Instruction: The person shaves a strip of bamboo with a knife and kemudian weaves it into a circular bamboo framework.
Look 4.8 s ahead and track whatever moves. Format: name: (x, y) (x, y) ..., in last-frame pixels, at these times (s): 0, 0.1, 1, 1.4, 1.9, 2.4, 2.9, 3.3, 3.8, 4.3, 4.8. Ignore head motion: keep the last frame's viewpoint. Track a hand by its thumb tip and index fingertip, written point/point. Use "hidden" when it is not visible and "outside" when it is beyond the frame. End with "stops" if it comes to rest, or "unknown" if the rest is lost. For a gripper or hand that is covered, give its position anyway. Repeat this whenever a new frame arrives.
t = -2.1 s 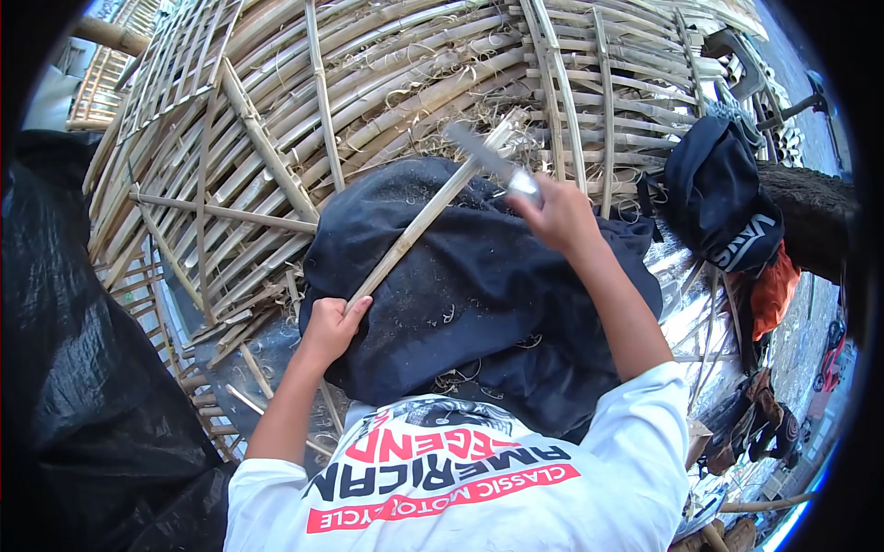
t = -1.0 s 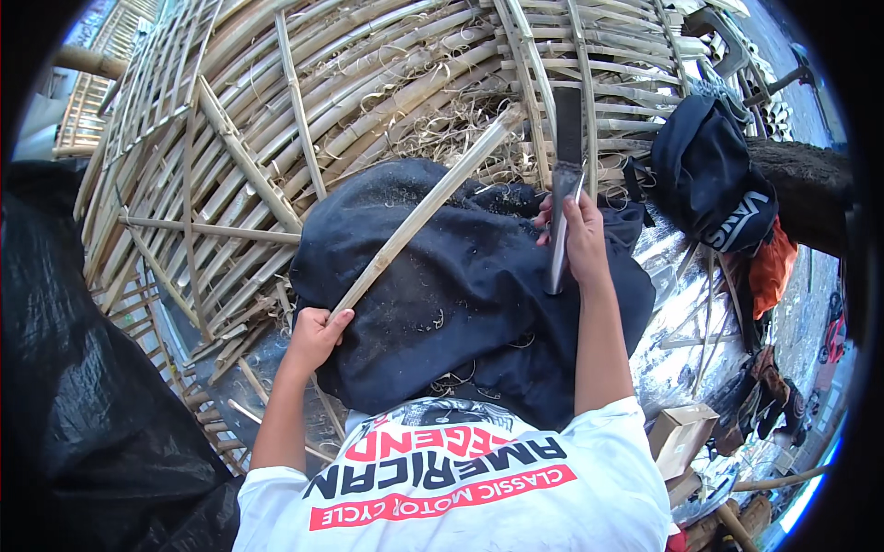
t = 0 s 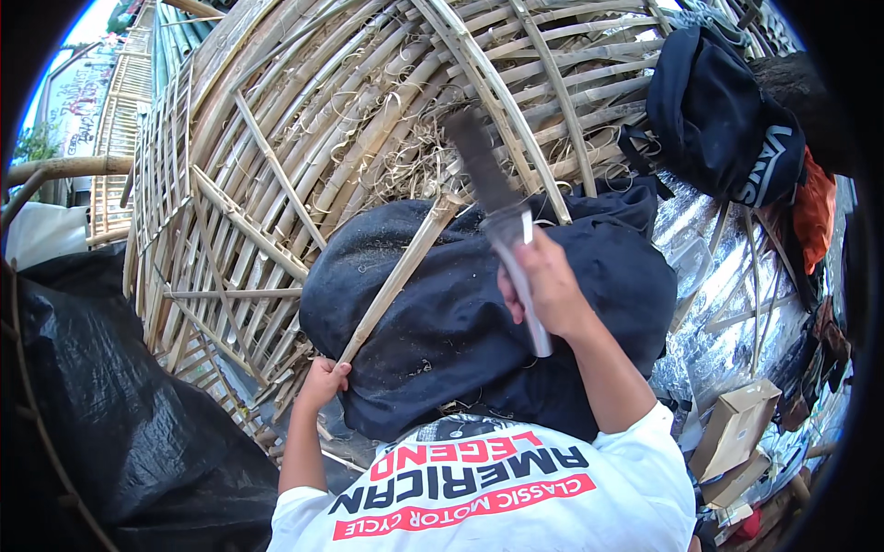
flat pale bamboo strip: (394, 283) (391, 287) (383, 292) (388, 291) (198, 322) (185, 372) (230, 393) (236, 397) (250, 379) (242, 356) (271, 324)
broad knife with metal handle: (506, 224) (493, 233) (497, 239) (498, 243) (550, 208) (559, 205) (530, 240) (526, 243) (520, 242) (533, 244) (704, 300)
left hand: (350, 363)/(344, 387) (349, 363)/(344, 388) (345, 363)/(336, 386) (349, 362)/(340, 385) (242, 336)/(273, 359) (179, 367)/(186, 350) (234, 377)/(244, 360) (270, 370)/(272, 358) (239, 384)/(293, 364) (277, 340)/(312, 343) (264, 304)/(264, 275)
right hand: (515, 239)/(496, 244) (509, 241)/(491, 247) (507, 249)/(488, 255) (496, 265)/(476, 253) (531, 218)/(533, 220) (539, 208)/(546, 215) (512, 258)/(522, 254) (509, 260)/(518, 254) (501, 263)/(514, 254) (514, 260)/(525, 255) (687, 322)/(699, 312)

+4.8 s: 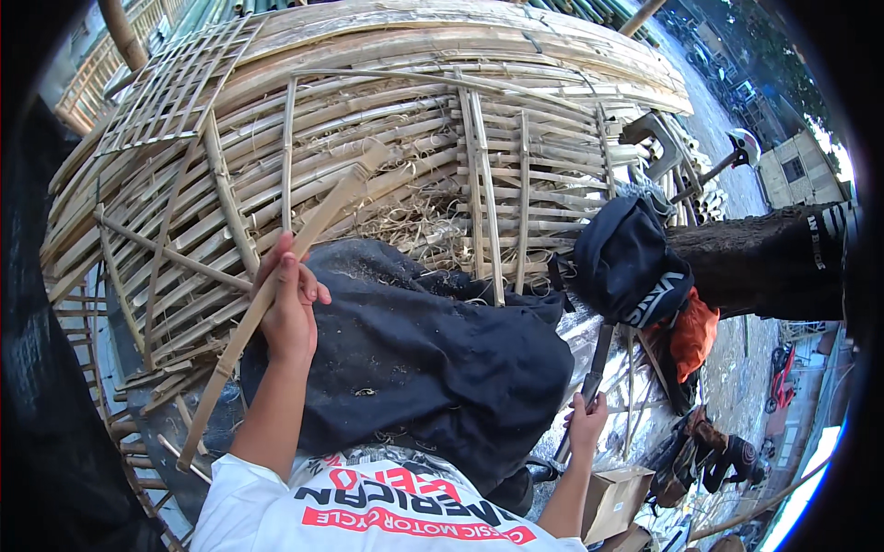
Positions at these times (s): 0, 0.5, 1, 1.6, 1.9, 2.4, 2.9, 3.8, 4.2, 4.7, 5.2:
flat pale bamboo strip: (276, 283) (315, 296) (434, 377) (509, 384) (577, 396) (683, 398) (692, 298) (487, 221) (454, 210) (473, 186) (466, 185)
U-shaped bamboo strip frame: (412, 77) (412, 77) (412, 77) (412, 77) (412, 77) (412, 77) (412, 77) (412, 77) (436, 81) (455, 77) (447, 68)
left hand: (286, 259)/(293, 236) (324, 281)/(329, 251) (472, 381)/(466, 317) (490, 414)/(483, 383) (448, 454)/(450, 434) (442, 413)/(445, 387) (388, 314)/(385, 306) (423, 139)/(421, 126) (417, 82)/(404, 72) (448, 76)/(430, 72) (443, 69)/(422, 68)
right hand: (578, 396)/(587, 392) (538, 405)/(550, 401) (569, 371)/(570, 365) (606, 355)/(598, 344) (689, 370)/(681, 360) (753, 459)/(762, 399) (765, 295)/(742, 248) (483, 157)/(483, 165) (457, 144)/(442, 144) (479, 122)/(468, 123) (465, 123)/(467, 124)

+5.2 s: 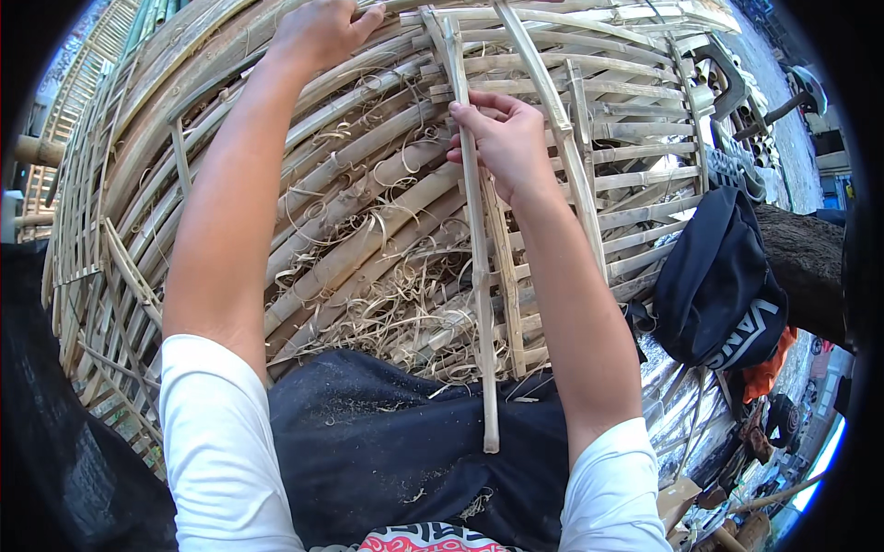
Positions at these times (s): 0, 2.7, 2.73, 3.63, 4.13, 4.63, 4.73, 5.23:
flat pale bamboo strip: (477, 228) (492, 227) (493, 229) (490, 232) (483, 236) (492, 230) (495, 225) (500, 230)
U-shaped bamboo strip frame: (394, 7) (372, 46) (376, 45) (370, 40) (373, 45) (367, 48) stops
left hand: (385, 11)/(352, 19) (400, 56)/(368, 56) (400, 56)/(368, 56) (400, 46)/(368, 37) (381, 61)/(352, 68) (390, 55)/(372, 52) (391, 55)/(374, 51) (245, 74)/(244, 66)
right hand: (451, 107)/(458, 102) (465, 113)/(486, 98) (465, 113)/(486, 98) (466, 120)/(483, 111) (458, 128)/(474, 118) (463, 126)/(478, 116) (466, 127)/(480, 116) (471, 127)/(484, 114)

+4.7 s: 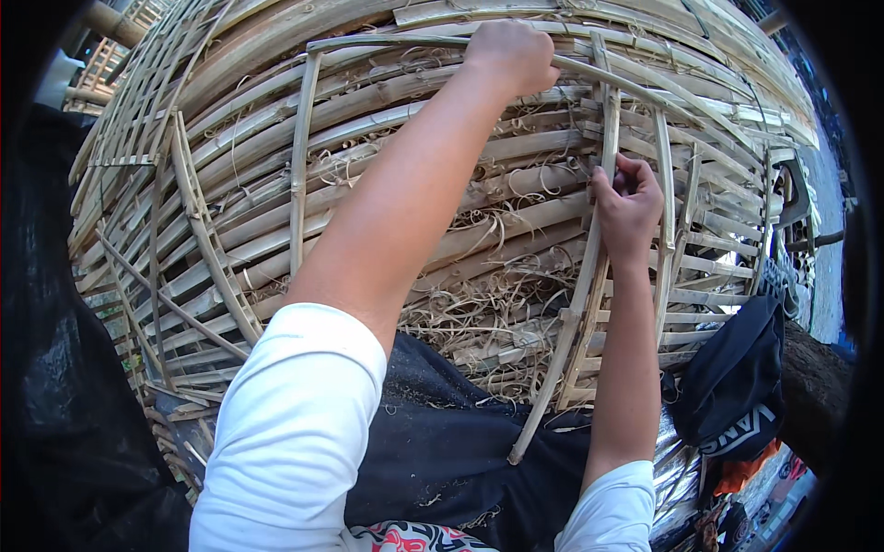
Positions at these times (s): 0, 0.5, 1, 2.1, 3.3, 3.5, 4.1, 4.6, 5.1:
left hand: (547, 69)/(529, 58) (402, 22)/(398, 13) (362, 37)/(339, 42) (536, 78)/(485, 59) (535, 72)/(476, 56) (531, 69)/(474, 53) (536, 68)/(473, 51) (543, 74)/(487, 57) (546, 77)/(490, 58)

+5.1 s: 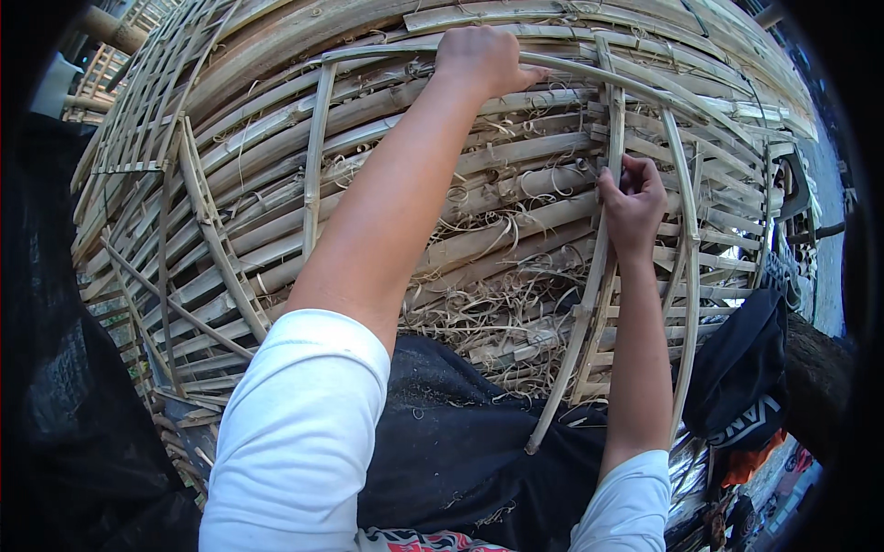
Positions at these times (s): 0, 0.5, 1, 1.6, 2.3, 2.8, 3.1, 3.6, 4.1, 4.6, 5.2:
flat pale bamboo strip: (598, 269) (586, 271) (601, 275) (597, 275) (596, 274) (599, 276) (597, 274) (597, 297) stops
U-shaped bamboo strip frame: (532, 58) (535, 59) (532, 58) (529, 57) (529, 60) (531, 61) (528, 61) (518, 56) (500, 45) (500, 38) (554, 65)
left hand: (553, 80)/(497, 61) (546, 79)/(486, 61) (540, 77)/(485, 61) (532, 78)/(491, 56) (531, 79)/(487, 61) (542, 79)/(488, 58) (539, 78)/(486, 59) (531, 74)/(477, 53) (516, 64)/(470, 45) (496, 69)/(473, 26) (595, 364)/(615, 320)
right hand: (606, 168)/(617, 163) (599, 168)/(614, 166) (606, 168)/(621, 162) (603, 166)/(619, 163) (601, 166)/(622, 160) (602, 169)/(625, 157) (602, 166)/(623, 156) (573, 377)/(619, 333) (658, 493)/(665, 490) (621, 476)/(630, 471) (632, 455)/(634, 453)

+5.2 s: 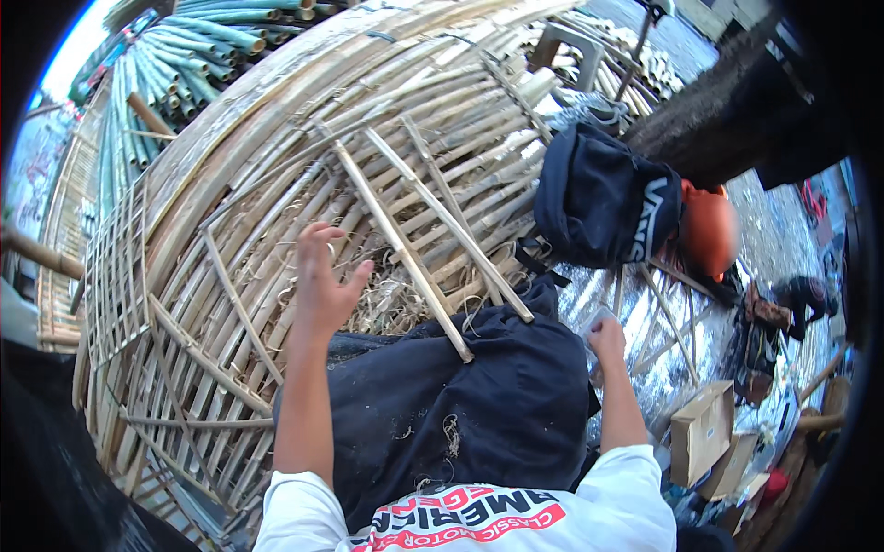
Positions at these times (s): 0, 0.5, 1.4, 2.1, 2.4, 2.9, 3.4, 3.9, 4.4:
left hand: (363, 263)/(338, 237) (344, 208)/(335, 201) (337, 139)/(331, 136) (337, 138)/(329, 142) (341, 133)/(330, 136) (314, 136)/(309, 139) (314, 134)/(309, 138) (328, 138)/(319, 143) (333, 138)/(324, 143)
right hand: (593, 332)/(595, 330) (442, 180)/(452, 164) (337, 130)/(344, 117) (381, 129)/(389, 101) (603, 276)/(618, 256) (609, 377)/(624, 369) (585, 430)/(586, 417) (574, 411)/(574, 399) (564, 384)/(566, 374)

